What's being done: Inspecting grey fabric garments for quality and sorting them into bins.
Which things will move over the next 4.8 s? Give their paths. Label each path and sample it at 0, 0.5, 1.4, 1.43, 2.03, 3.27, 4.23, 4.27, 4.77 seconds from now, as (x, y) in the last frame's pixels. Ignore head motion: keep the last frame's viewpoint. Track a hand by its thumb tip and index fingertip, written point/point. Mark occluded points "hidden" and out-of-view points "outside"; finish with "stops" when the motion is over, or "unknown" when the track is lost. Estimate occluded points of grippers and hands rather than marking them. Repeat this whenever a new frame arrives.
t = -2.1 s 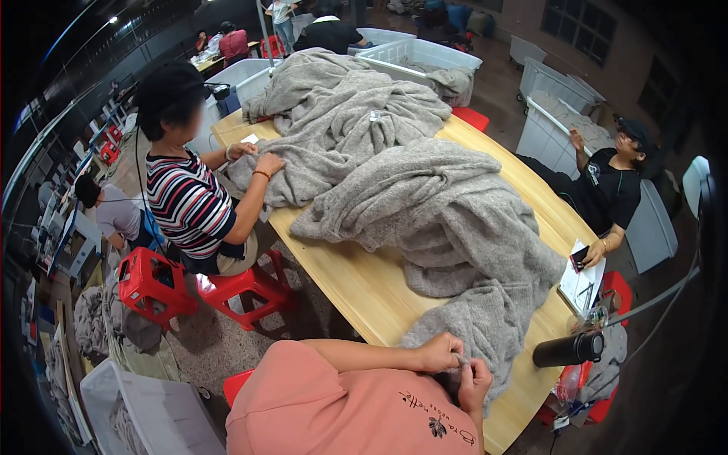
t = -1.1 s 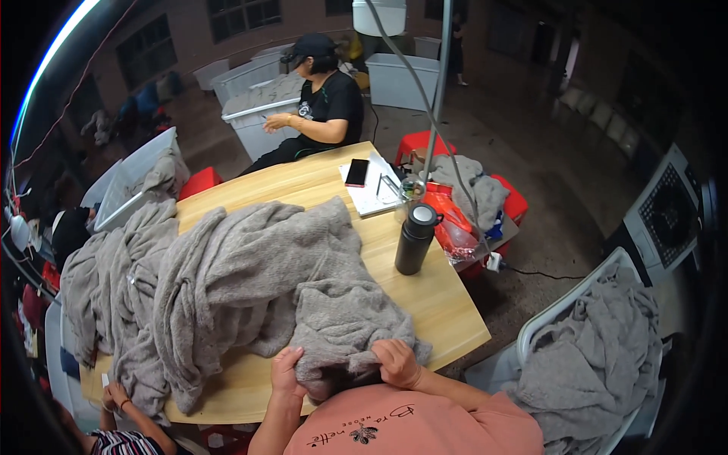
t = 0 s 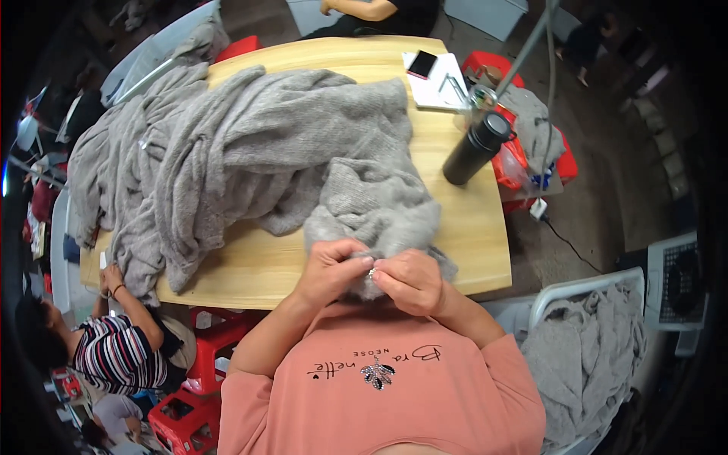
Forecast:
grey knit cardigan: (373, 222) (351, 224) (357, 218) (357, 217) (357, 228) (353, 233) (362, 224) (361, 223) (333, 235)
left hand: (369, 258)/(372, 259) (375, 255)/(379, 259) (371, 260)/(368, 257) (370, 259)/(368, 256) (368, 262)/(367, 262) (238, 237)/(238, 229) (372, 246)/(372, 247) (372, 248)/(372, 249) (385, 273)/(385, 268)
right hand: (388, 280)/(379, 278) (390, 265)/(379, 260) (388, 259)/(375, 256) (389, 259)/(376, 256) (391, 259)/(385, 257) (428, 247)/(420, 241) (439, 250)/(429, 237) (432, 249)/(422, 237) (390, 260)/(391, 262)

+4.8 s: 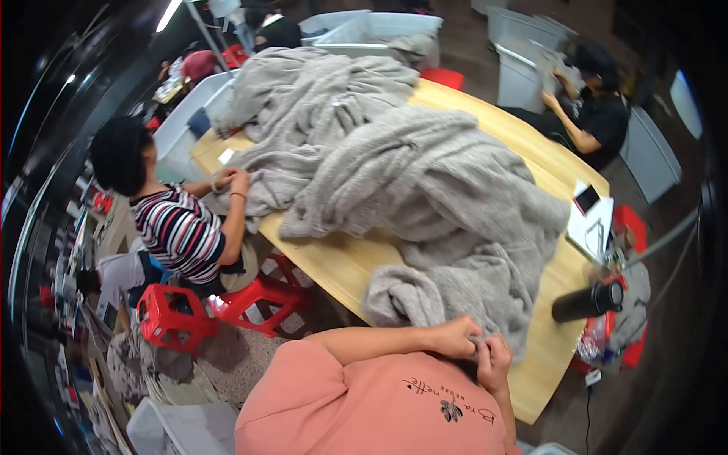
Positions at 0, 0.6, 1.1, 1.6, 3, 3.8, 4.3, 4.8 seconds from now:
left hand: (471, 350)/(473, 346) (477, 340)/(472, 340) (476, 291)/(473, 296) (453, 266)/(453, 269) (482, 326)/(481, 330) (471, 332)/(475, 328) (470, 333)/(473, 330) (461, 325)/(461, 325)
right hand: (483, 343)/(483, 346) (487, 341)/(491, 342) (497, 355)/(498, 347) (511, 354)/(512, 341) (487, 341)/(483, 335) (481, 334)/(478, 326) (480, 341)/(475, 336) (474, 332)/(472, 335)

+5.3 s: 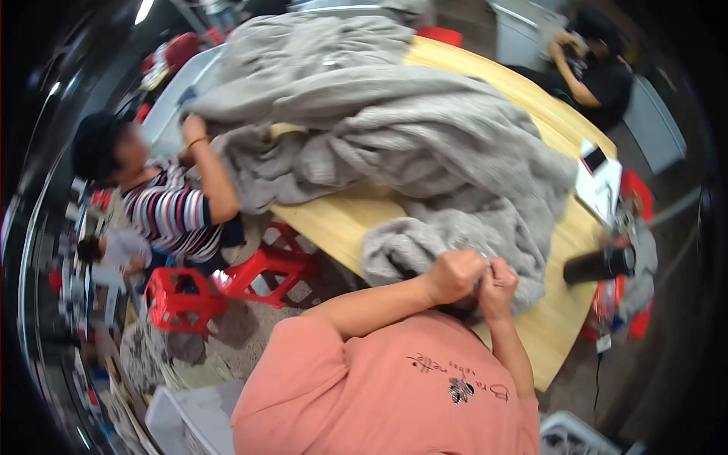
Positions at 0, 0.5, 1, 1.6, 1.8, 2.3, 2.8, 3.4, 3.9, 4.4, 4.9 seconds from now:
grey knit cardigan: (453, 245) (480, 246) (486, 253) (486, 255) (487, 257) (485, 256) (484, 258) (473, 264) (465, 267) (462, 258) (456, 243)
left hand: (471, 270)/(477, 265) (466, 278)/(473, 274) (467, 293)/(476, 292) (474, 307)/(481, 293) (469, 307)/(480, 297) (471, 300)/(484, 294) (477, 301)/(481, 299) (441, 309)/(444, 305) (384, 252)/(389, 245) (383, 237)/(388, 233) (392, 230)/(395, 230)
right hand: (487, 270)/(484, 269) (487, 292)/(486, 283) (484, 304)/(485, 296) (487, 307)/(492, 297) (487, 306)/(492, 302) (485, 306)/(490, 305) (483, 310)/(487, 307) (492, 312)/(500, 302) (527, 293)/(525, 285) (467, 297)/(477, 286) (516, 274)/(509, 256)

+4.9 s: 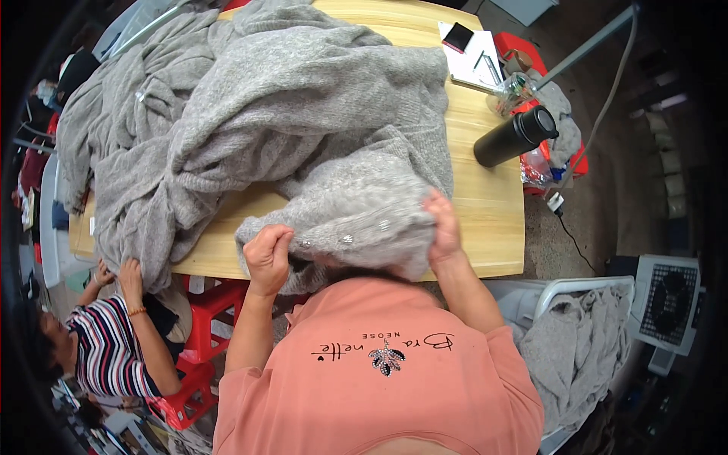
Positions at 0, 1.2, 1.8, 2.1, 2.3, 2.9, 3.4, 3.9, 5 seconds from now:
grey knit cardigan: (353, 210) (645, 327) (539, 327) (526, 325) (556, 334) (570, 312) (510, 286) (569, 308) (569, 308)
pile of grey knit garments: (578, 353) (578, 353) (578, 353) (578, 353) (578, 353) (585, 371) (592, 367) (582, 397) (574, 390)
left hand: (284, 231)/(286, 230) (650, 348)/(660, 308) (562, 279)/(569, 259) (560, 269)/(557, 266) (589, 307)/(586, 306) (582, 322)/(594, 307) (513, 287)/(522, 284) (557, 383)/(574, 386) (534, 402)/(547, 397)
right hand: (434, 203)/(418, 187) (479, 342)/(483, 325) (511, 370)/(518, 361) (483, 378)/(487, 375) (535, 395)/(542, 394) (545, 336)/(553, 327) (568, 376)/(581, 382) (536, 414)/(533, 417) (498, 418)/(502, 420)

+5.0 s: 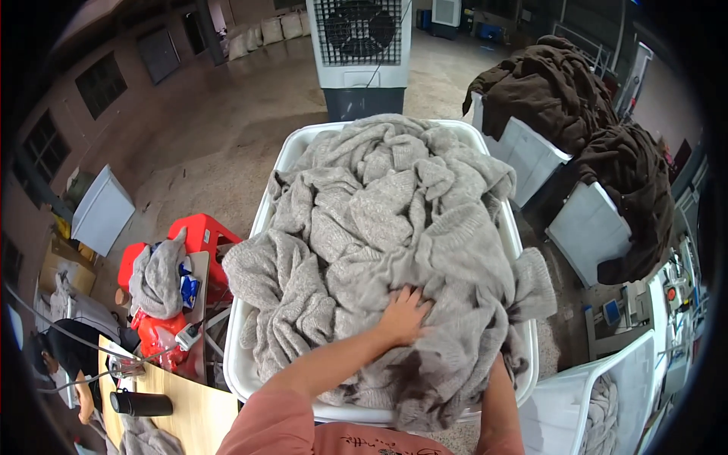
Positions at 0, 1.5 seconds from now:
pile of grey knit garments: (415, 245) (331, 321)
left hand: (433, 321)/(430, 293) (306, 396)/(294, 375)
right hand: (475, 342)/(482, 328) (461, 346)/(466, 323)

